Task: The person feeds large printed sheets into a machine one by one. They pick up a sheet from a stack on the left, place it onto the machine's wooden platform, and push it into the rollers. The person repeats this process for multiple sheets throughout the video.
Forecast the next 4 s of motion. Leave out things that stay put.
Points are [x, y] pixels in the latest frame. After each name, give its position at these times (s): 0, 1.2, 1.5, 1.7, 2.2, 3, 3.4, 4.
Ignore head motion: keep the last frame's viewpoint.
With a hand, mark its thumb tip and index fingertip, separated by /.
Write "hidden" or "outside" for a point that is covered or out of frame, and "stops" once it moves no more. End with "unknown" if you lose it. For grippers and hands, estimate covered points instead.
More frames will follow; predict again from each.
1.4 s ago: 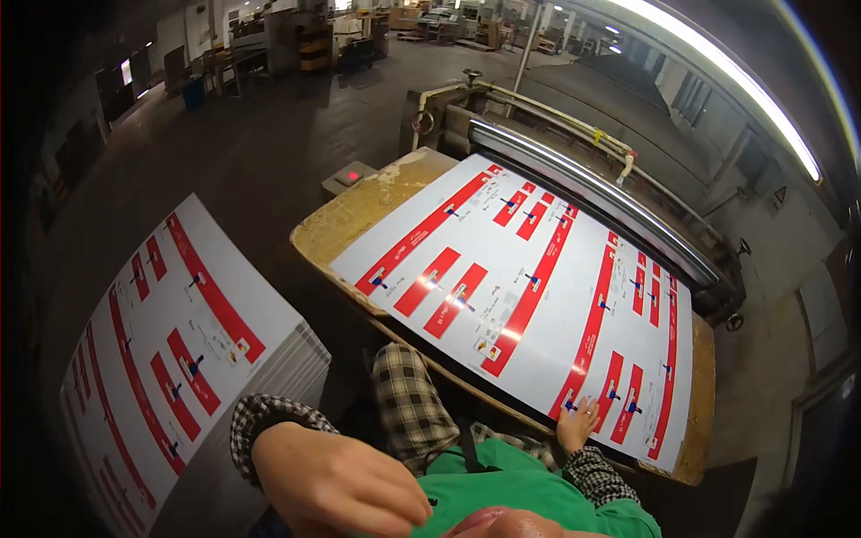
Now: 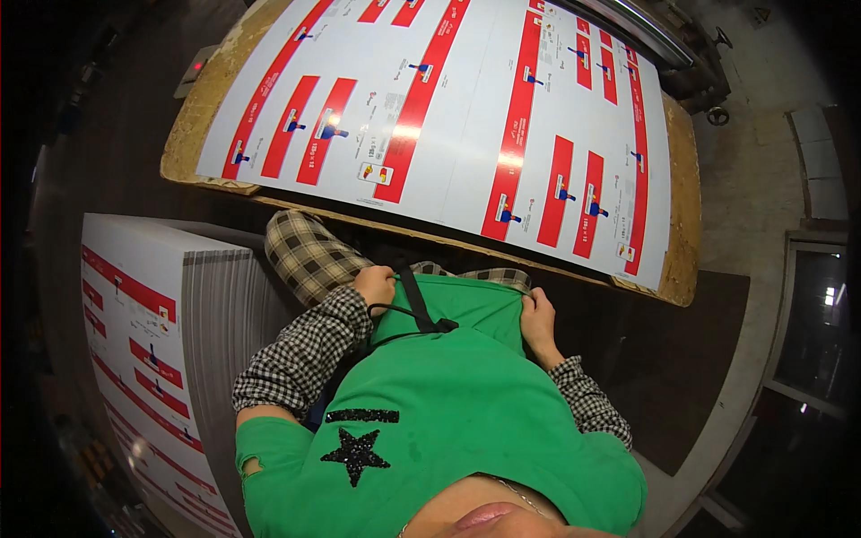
red and white printed sheet: [464, 87] [464, 87] [464, 87] [464, 87] [464, 87] [464, 87] [470, 79] [470, 65]
left hand: [394, 278]/[392, 277] [386, 276]/[386, 271] [388, 276]/[387, 274] [393, 272]/[400, 279] [360, 400]/[350, 379] [388, 196]/[395, 205] [417, 222]/[418, 219] [409, 162]/[429, 162]
right hand: [526, 293]/[529, 296] [534, 339]/[521, 356] [526, 337]/[517, 351] [518, 348]/[518, 360] [500, 326]/[497, 318] [458, 227]/[472, 171] [472, 234]/[470, 195] [495, 194]/[491, 190]

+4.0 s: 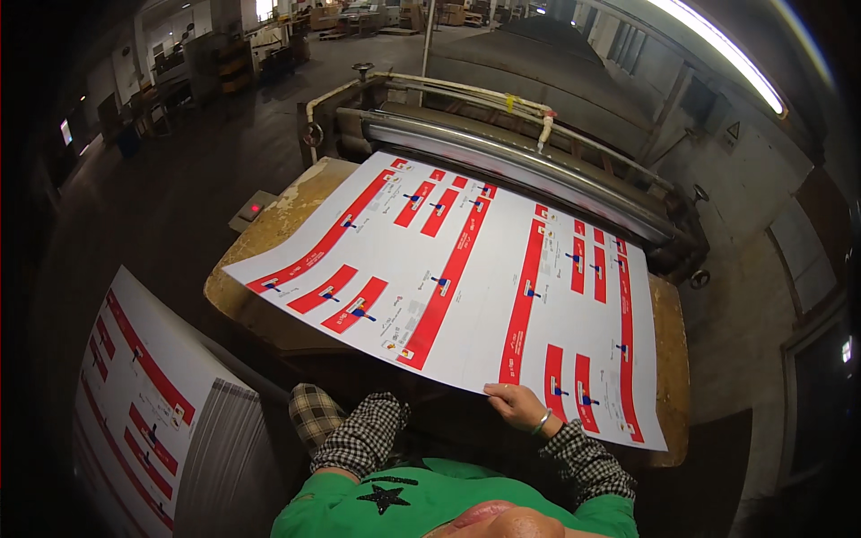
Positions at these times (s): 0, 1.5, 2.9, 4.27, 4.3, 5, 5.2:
red and white printed sheet: hidden hidden hidden [468, 357] [462, 349] [481, 295] [488, 275]
left hand: [425, 362]/[440, 364] [411, 390]/[420, 387] stops
right hand: [492, 398]/[490, 394] [465, 406]/[466, 394] [451, 394]/[453, 379] [448, 379]/[458, 353] [444, 391]/[452, 359] [445, 405]/[447, 391] [448, 381]/[455, 370]

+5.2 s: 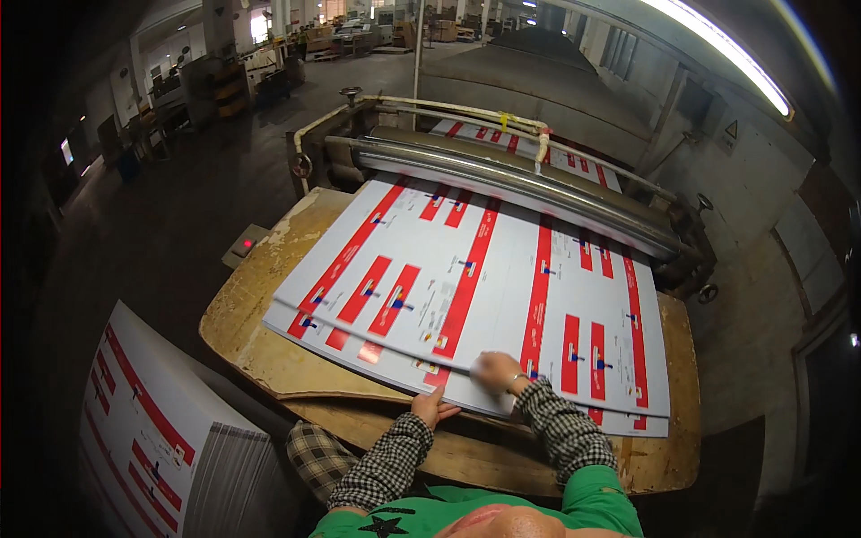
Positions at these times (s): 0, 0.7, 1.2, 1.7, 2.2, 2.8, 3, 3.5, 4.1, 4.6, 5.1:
red and white printed sheet: hidden hidden hidden hidden hidden [503, 295] [489, 284] [503, 266] hidden hidden hidden
left hand: [441, 388]/[447, 389] [441, 410]/[439, 409] [442, 390]/[448, 389] [444, 396]/[449, 395] [437, 395]/[441, 392] [450, 398]/[453, 395] [436, 404]/[442, 403] [444, 388]/[451, 389] [439, 399]/[442, 399] [441, 390]/[447, 391] [449, 395]/[454, 397]
right hand: [475, 377]/[480, 368] [490, 378]/[487, 374] [477, 376]/[479, 365] [484, 385]/[481, 377] [473, 400]/[471, 389] [480, 395]/[477, 379] [481, 381]/[477, 373] [471, 371]/[475, 360] [488, 376]/[483, 367] [475, 376]/[476, 370] [488, 388]/[484, 375]

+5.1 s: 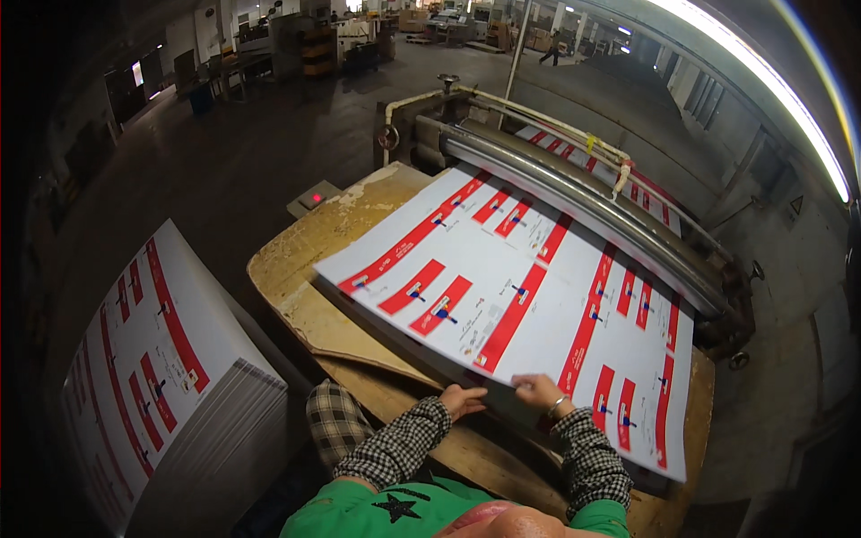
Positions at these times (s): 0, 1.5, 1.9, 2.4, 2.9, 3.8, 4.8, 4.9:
red and white printed sheet: hidden [556, 305] [576, 269] hidden hidden hidden hidden hidden
red and white printed sheet: hidden hidden [516, 371] [555, 298] [562, 283] hidden hidden hidden
left hand: [477, 391]/[481, 394] [464, 389]/[470, 386] [476, 382]/[480, 385] [458, 392]/[461, 395] [474, 383]/[479, 385] [468, 389]/[472, 388] stops
right hand: [517, 394]/[516, 380] [504, 397]/[503, 390] [506, 370]/[517, 354] [514, 378]/[511, 372] [508, 375]/[512, 361] [504, 398]/[503, 381] stops

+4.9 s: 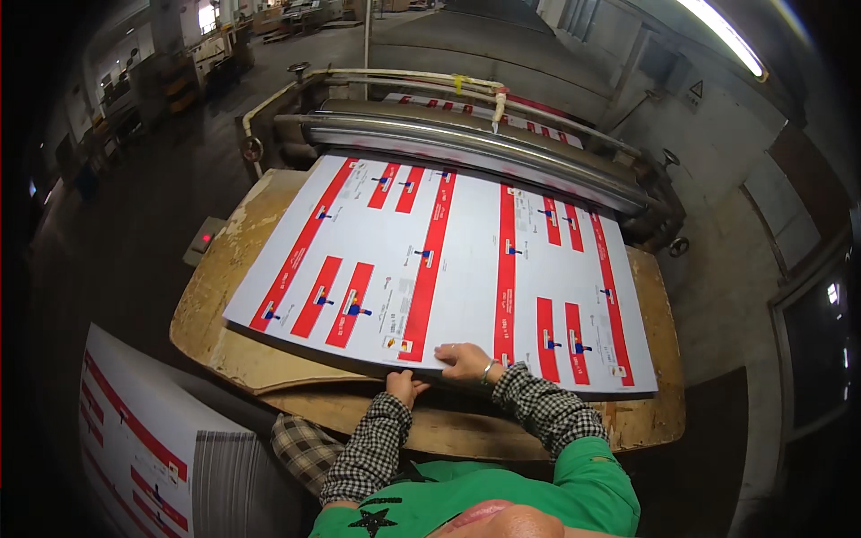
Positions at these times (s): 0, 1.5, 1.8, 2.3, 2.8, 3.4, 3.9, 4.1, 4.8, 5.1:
red and white printed sheet: hidden [457, 352] [468, 265] [464, 259] [464, 258] hidden hidden hidden hidden hidden
left hand: [410, 369]/[413, 366] [414, 359]/[422, 361] [417, 368]/[420, 363] [416, 363]/[420, 360] [411, 369]/[419, 366] [417, 366]/[422, 362] [412, 368]/[420, 363] [410, 363]/[422, 364] [415, 383]/[420, 389] [380, 476]/[385, 480]
right hand: [446, 371]/[438, 357] [440, 331]/[448, 316] [445, 379]/[433, 344] [444, 375]/[436, 354] [446, 365]/[442, 361] [439, 377]/[431, 348] [442, 363]/[437, 353] [443, 356]/[436, 345] [442, 350]/[435, 338] [433, 375]/[426, 357]

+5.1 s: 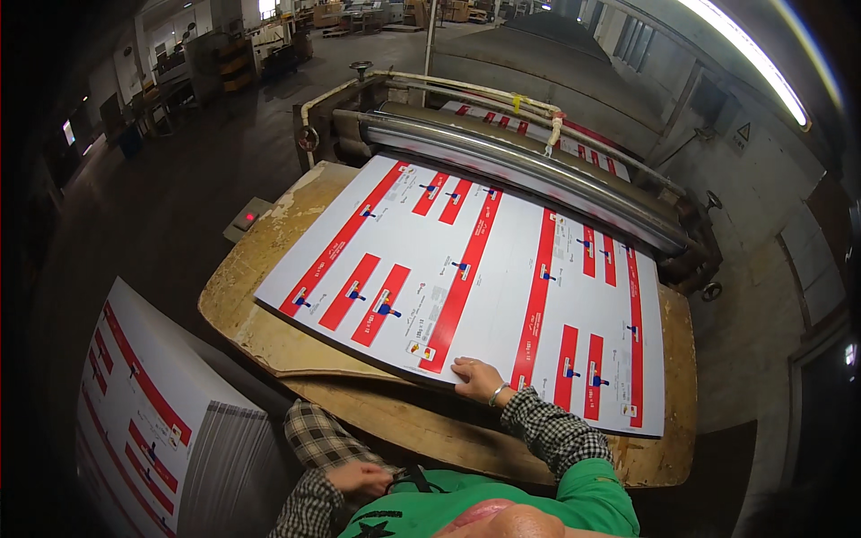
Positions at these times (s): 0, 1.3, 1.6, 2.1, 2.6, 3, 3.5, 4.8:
left hand: [387, 476]/[391, 480] [404, 521]/[403, 511] [380, 512]/[383, 504] outside outside [370, 529]/[374, 537] [346, 510]/[346, 515] [175, 536]/[191, 537]
right hand: [458, 385]/[454, 366] [482, 513]/[466, 502] [475, 510]/[460, 503] [510, 527]/[502, 522] [461, 510]/[449, 501] [484, 514]/[475, 509] [476, 509]/[467, 506] [214, 391]/[236, 382]

